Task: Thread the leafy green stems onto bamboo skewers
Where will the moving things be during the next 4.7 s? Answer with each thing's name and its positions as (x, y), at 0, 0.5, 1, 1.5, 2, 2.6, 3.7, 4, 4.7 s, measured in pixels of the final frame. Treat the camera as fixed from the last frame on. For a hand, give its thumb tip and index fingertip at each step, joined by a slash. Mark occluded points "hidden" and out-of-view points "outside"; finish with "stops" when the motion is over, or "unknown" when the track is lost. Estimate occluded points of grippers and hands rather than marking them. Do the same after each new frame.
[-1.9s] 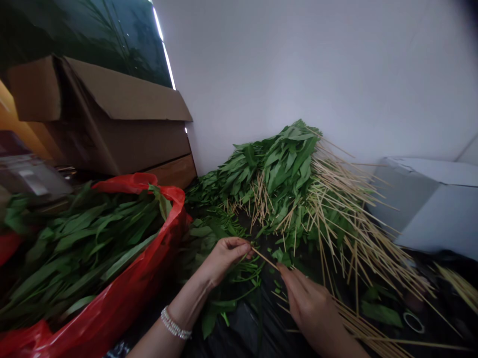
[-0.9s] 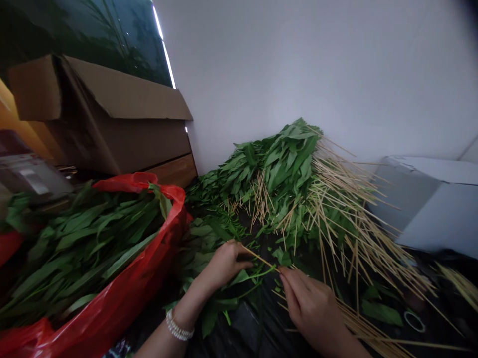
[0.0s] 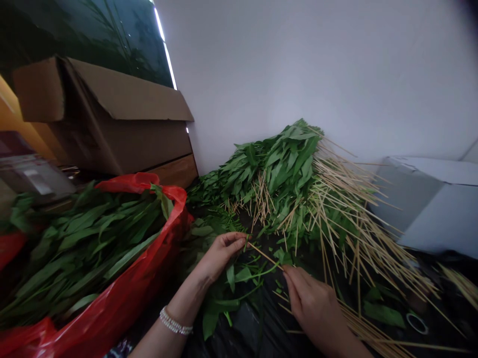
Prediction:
bamboo skewer: (269, 259) (271, 258) (268, 263) (271, 259) (272, 256) (272, 257) (269, 259) (271, 261) (262, 267)
leafy green stem: (248, 278) (250, 278) (251, 293) (253, 285) (253, 289) (253, 290) (250, 293) (250, 293) (246, 297)
leafy green stem: hidden hidden (221, 261) (231, 277) (232, 271) (231, 272) (230, 276) (232, 278) (239, 280)
left hand: (248, 241)/(249, 239) (254, 249)/(255, 243) (267, 290)/(272, 281) (255, 249)/(257, 250) (250, 241)/(252, 238) (252, 242)/(252, 241) (253, 245)/(252, 246) (258, 249)/(258, 253) (252, 253)/(256, 248)
right hand: (289, 278)/(280, 271) (291, 276)/(282, 271) (287, 280)/(279, 273) (290, 278)/(282, 270) (293, 276)/(282, 267) (292, 277)/(283, 268) (291, 280)/(279, 270) (291, 280)/(279, 272) (284, 285)/(275, 282)

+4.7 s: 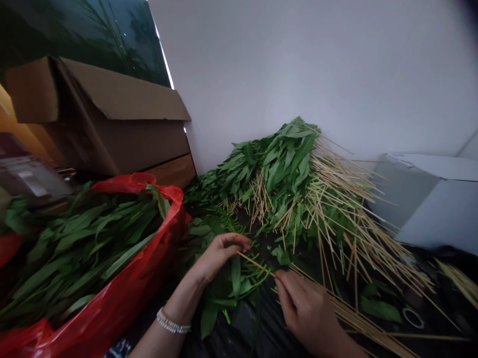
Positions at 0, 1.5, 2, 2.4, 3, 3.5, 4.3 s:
bamboo skewer: (260, 266) (266, 256) (267, 257) (268, 259) (266, 260) (266, 263) (261, 264)
leafy green stem: hidden (244, 262) (244, 264) (243, 268) (241, 268) (241, 270) (248, 275)
left hand: (250, 251)/(254, 246) (247, 240)/(248, 238) (251, 244)/(249, 240) (251, 248)/(253, 243) (250, 248)/(248, 248) (252, 252)/(250, 254) (256, 262)/(259, 258)
right hand: (281, 283)/(272, 280) (286, 275)/(278, 271) (287, 275)/(278, 271) (285, 275)/(278, 275) (284, 278)/(275, 277) (283, 280)/(274, 278) (281, 283)/(271, 280)

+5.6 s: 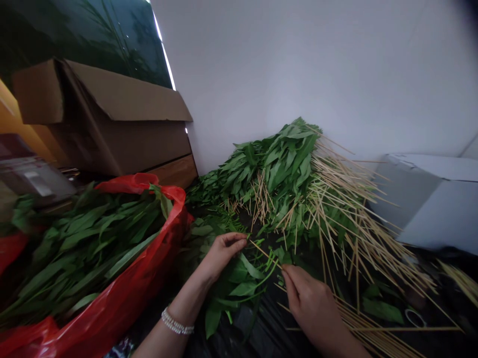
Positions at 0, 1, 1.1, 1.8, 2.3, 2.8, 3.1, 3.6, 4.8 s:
bamboo skewer: (269, 257) (268, 258) (268, 259) (267, 260) (265, 263) (259, 266) (259, 265) (267, 256) (268, 256)
leafy green stem: (252, 267) (251, 270) (251, 271) (248, 274) (250, 283) (251, 281) (251, 282) (256, 272) (256, 272)
leafy green stem: (229, 266) (229, 270) (230, 271) (230, 273) (234, 281) hidden hidden hidden hidden
left hand: (250, 241)/(249, 239) (252, 244)/(251, 244) (252, 245)/(252, 245) (254, 249)/(253, 249) (265, 261)/(263, 263) (253, 250)/(257, 241) (255, 251)/(259, 245) (252, 245)/(255, 241) (251, 243)/(251, 239)
right hand: (288, 275)/(279, 273) (287, 276)/(279, 275) (287, 276)/(279, 276) (285, 278)/(276, 278) (283, 279)/(274, 279) (280, 283)/(273, 287) (282, 283)/(273, 283) (286, 274)/(278, 273) (287, 274)/(279, 273)

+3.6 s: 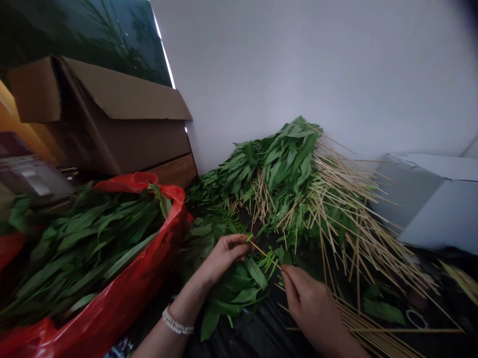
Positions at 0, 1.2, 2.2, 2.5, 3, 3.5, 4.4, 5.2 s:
bamboo skewer: (267, 257) (269, 256) (268, 256) (269, 257) (269, 258) (266, 262) (248, 292) (265, 263)
leafy green stem: (256, 272) (256, 272) (256, 272) (257, 273) (256, 274) (255, 279) hidden (254, 283)
left hand: (252, 245)/(256, 241) (251, 243)/(251, 239) (252, 242)/(251, 239) (252, 244)/(252, 241) (252, 239)/(252, 242) (254, 251)/(254, 255) (264, 266)/(256, 263) (253, 245)/(254, 241)
right hand: (287, 275)/(279, 273) (288, 274)/(280, 273) (288, 275)/(279, 273) (288, 275)/(280, 276) (287, 275)/(279, 276) (285, 280)/(276, 282) (272, 307)/(263, 306) (285, 282)/(278, 289)

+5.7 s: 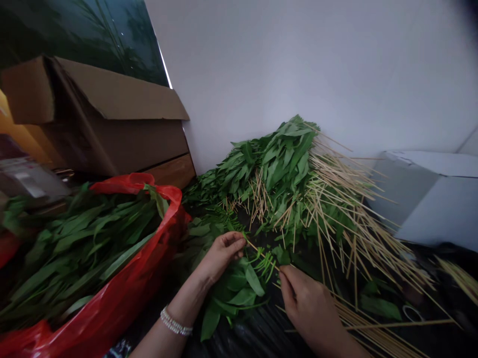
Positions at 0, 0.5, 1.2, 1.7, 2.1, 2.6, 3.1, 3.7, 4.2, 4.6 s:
bamboo skewer: (265, 258) (265, 257) (265, 256) (266, 258) (264, 261) (264, 262) (253, 274) (251, 278) (264, 258) (266, 256)
leafy green stem: (254, 279) (254, 278) (255, 279) (255, 280) (254, 283) (253, 285) (250, 289) (251, 292) (257, 281) (258, 280)
left hand: (249, 242)/(246, 242) (248, 238)/(246, 239) (249, 242)/(249, 240) (251, 244)/(251, 241) (253, 250)/(252, 249) (257, 257)/(255, 258) (247, 242)/(250, 238) (251, 259)/(260, 247) (252, 247)/(250, 242) (249, 240)/(253, 239)
right hand: (283, 275)/(278, 280) (283, 275)/(277, 277) (283, 275)/(278, 280) (283, 276)/(278, 283) (283, 279)/(275, 283) (284, 279)/(277, 285) (277, 290)/(269, 293) (275, 294)/(267, 299) (284, 277)/(278, 282) (285, 275)/(279, 276)

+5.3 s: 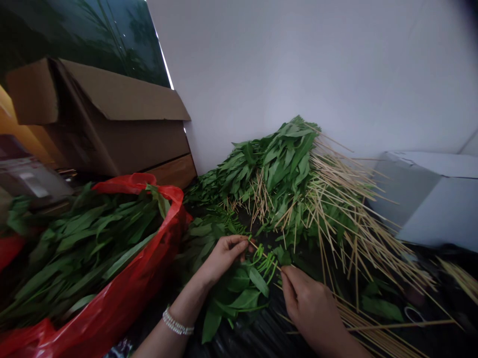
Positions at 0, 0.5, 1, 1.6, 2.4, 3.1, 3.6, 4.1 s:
bamboo skewer: (267, 257) (266, 260) (265, 261) (265, 263) (242, 295) (262, 260) (262, 261) (266, 259)
left hand: (252, 242)/(255, 245) (255, 247)/(256, 254) (251, 247)/(251, 246) (256, 254)/(254, 254) (252, 265)/(255, 261) (246, 237)/(242, 237) (237, 233)/(236, 229) (242, 254)/(249, 235)
right hand: (285, 275)/(280, 278) (285, 276)/(281, 286) (285, 278)/(279, 286) (285, 279)/(280, 288) (273, 309)/(262, 314) (284, 280)/(277, 286) (282, 279)/(277, 288) (284, 276)/(280, 285)

